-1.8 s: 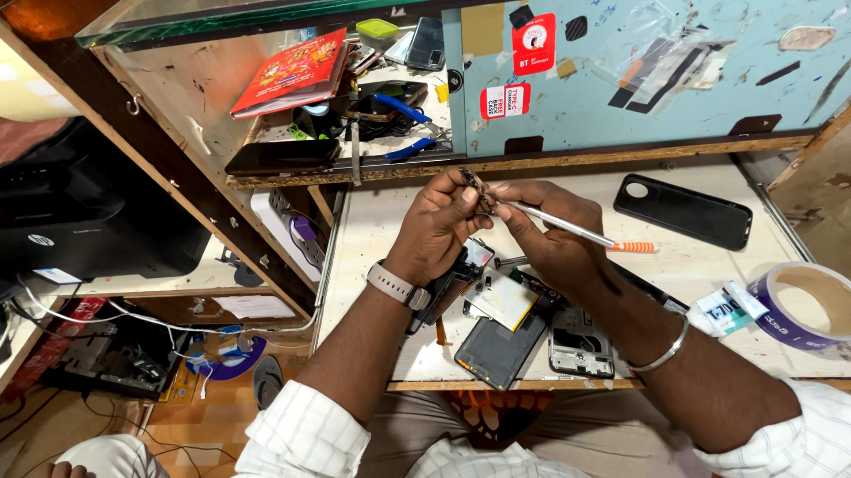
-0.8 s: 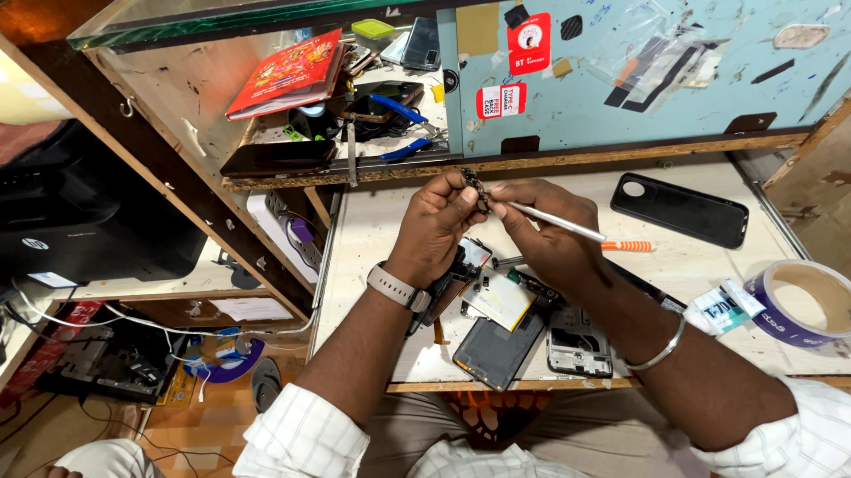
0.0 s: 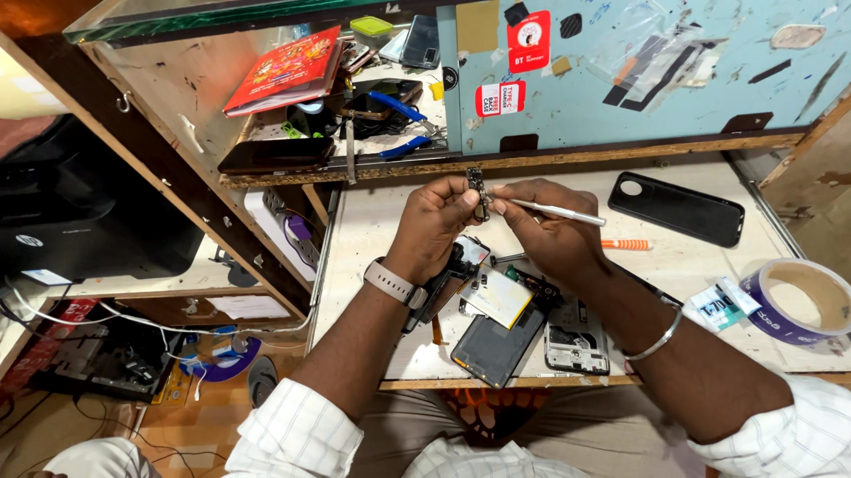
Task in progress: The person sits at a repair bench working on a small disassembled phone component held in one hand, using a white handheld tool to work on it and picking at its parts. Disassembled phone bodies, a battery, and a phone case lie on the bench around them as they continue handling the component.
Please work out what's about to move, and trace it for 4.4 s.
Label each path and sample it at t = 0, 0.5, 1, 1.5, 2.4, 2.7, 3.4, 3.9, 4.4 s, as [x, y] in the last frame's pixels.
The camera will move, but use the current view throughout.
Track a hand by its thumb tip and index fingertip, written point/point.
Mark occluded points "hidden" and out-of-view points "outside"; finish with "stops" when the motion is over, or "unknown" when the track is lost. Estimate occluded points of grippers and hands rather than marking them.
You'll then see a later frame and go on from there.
small phone circuit board: [477, 194] [478, 193] [478, 192] [480, 192] [484, 192] [460, 181] [477, 187] stops
slim silver-white precision knife: [551, 210] [548, 218] [552, 212] [553, 213] [549, 224] [549, 228] [550, 230] [544, 229] [551, 223]
left hand: [474, 193]/[479, 192] [476, 192]/[482, 195] [477, 191]/[483, 188] [475, 190]/[483, 188] [477, 189]/[485, 190] [458, 177]/[464, 182] [468, 185]/[478, 183] [468, 186]/[478, 183] [476, 191]/[483, 192]

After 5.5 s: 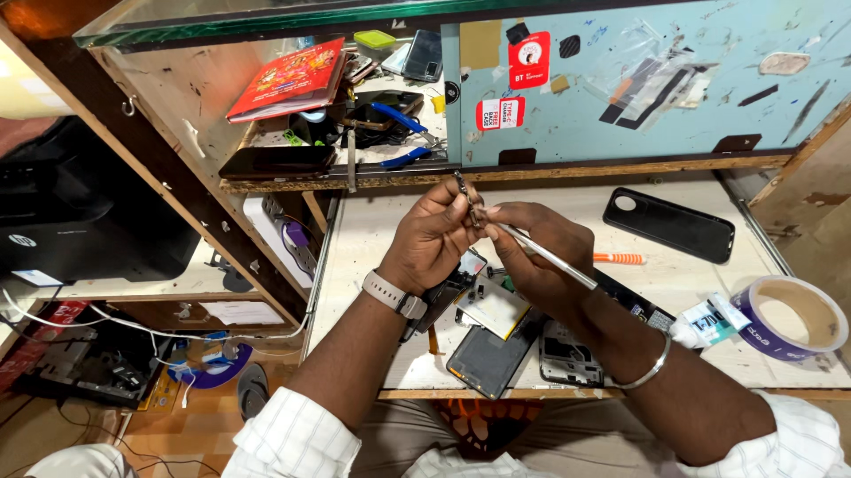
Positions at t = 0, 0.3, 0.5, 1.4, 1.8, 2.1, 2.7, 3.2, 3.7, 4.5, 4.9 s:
small phone circuit board: [467, 199] [472, 203] [472, 203] [449, 190] [443, 194] [444, 196] [459, 191] [468, 196] [473, 202] [477, 204] [466, 196]
slim silver-white precision knife: [545, 255] [545, 252] [546, 252] [530, 190] [477, 245] [471, 255] stops
orange and white toothbrush: [614, 258] [614, 258] [614, 258] [614, 258] [572, 256] [552, 256] [537, 199] [495, 209] [484, 209] stops
left hand: [458, 198]/[468, 194] [463, 200]/[474, 196] [464, 201]/[474, 197] [447, 185]/[452, 193] [435, 189]/[449, 191] [438, 191]/[457, 193] [457, 191]/[461, 193] [466, 196]/[467, 198] [466, 194]/[467, 199] [470, 197]/[471, 203] [462, 192]/[466, 199]
right hand: [490, 230]/[494, 213] [490, 230]/[494, 213] [490, 229]/[494, 212] [515, 201]/[522, 194] [525, 250]/[546, 235] [565, 272]/[574, 260] [534, 214]/[534, 193] [505, 233]/[487, 182] stops

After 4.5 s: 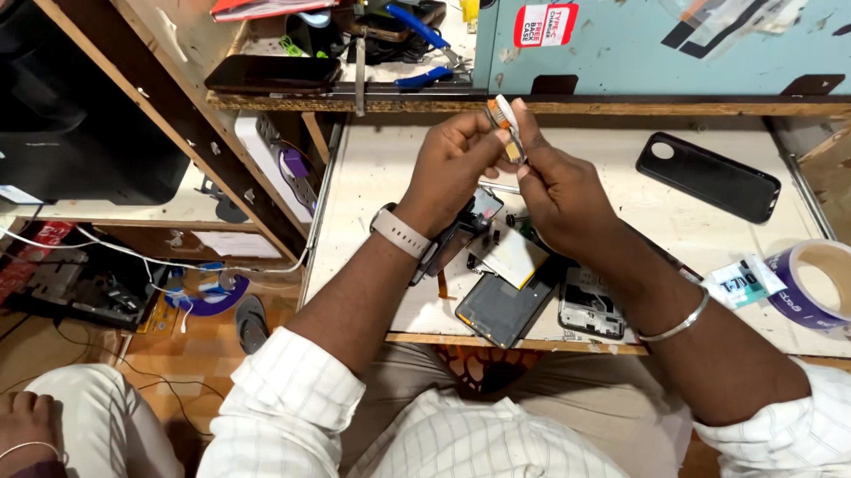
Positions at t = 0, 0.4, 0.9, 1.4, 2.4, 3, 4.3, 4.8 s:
small phone circuit board: [504, 134] [493, 124] [483, 120] [481, 116] [497, 133] [490, 123] [481, 115] [500, 145]
orange and white toothbrush: [519, 143] [519, 137] [513, 141] [512, 143] [517, 147] [516, 140] [520, 142] [534, 151]
left hand: [497, 125]/[498, 133] [489, 119]/[492, 127] [489, 121]/[491, 130] [487, 119]/[489, 132] [492, 124]/[487, 136] [496, 127]/[495, 137] [489, 125]/[487, 133] [498, 156]/[516, 132]
right hand: [524, 172]/[520, 101] [527, 172]/[524, 101] [524, 177]/[519, 103] [523, 178]/[518, 106] [522, 180]/[517, 108] [525, 175]/[520, 105] [529, 170]/[520, 107] [553, 159]/[528, 129]

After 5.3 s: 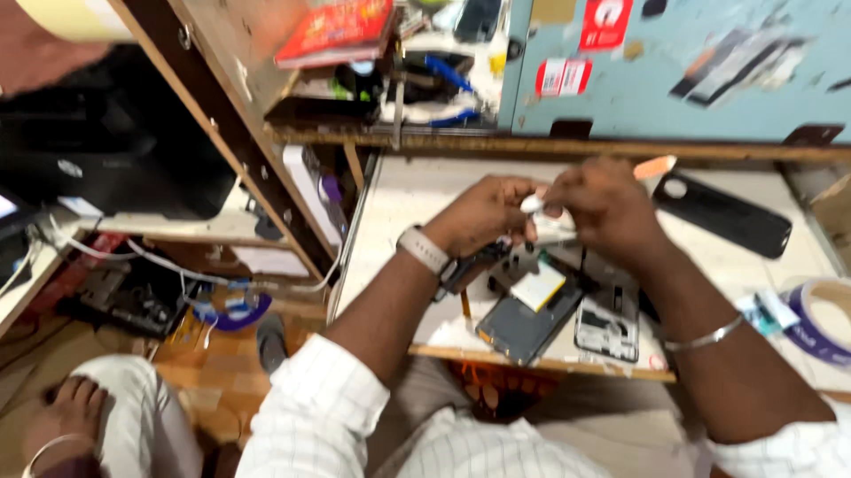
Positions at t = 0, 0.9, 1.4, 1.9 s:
small phone circuit board: [529, 215] [545, 199] [532, 199] [537, 203]
orange and white toothbrush: [598, 185] [613, 168] [613, 171] [609, 174]
right hand: [568, 198]/[551, 197] [577, 189]/[560, 189] [582, 190]/[565, 190] [583, 187]/[565, 188]

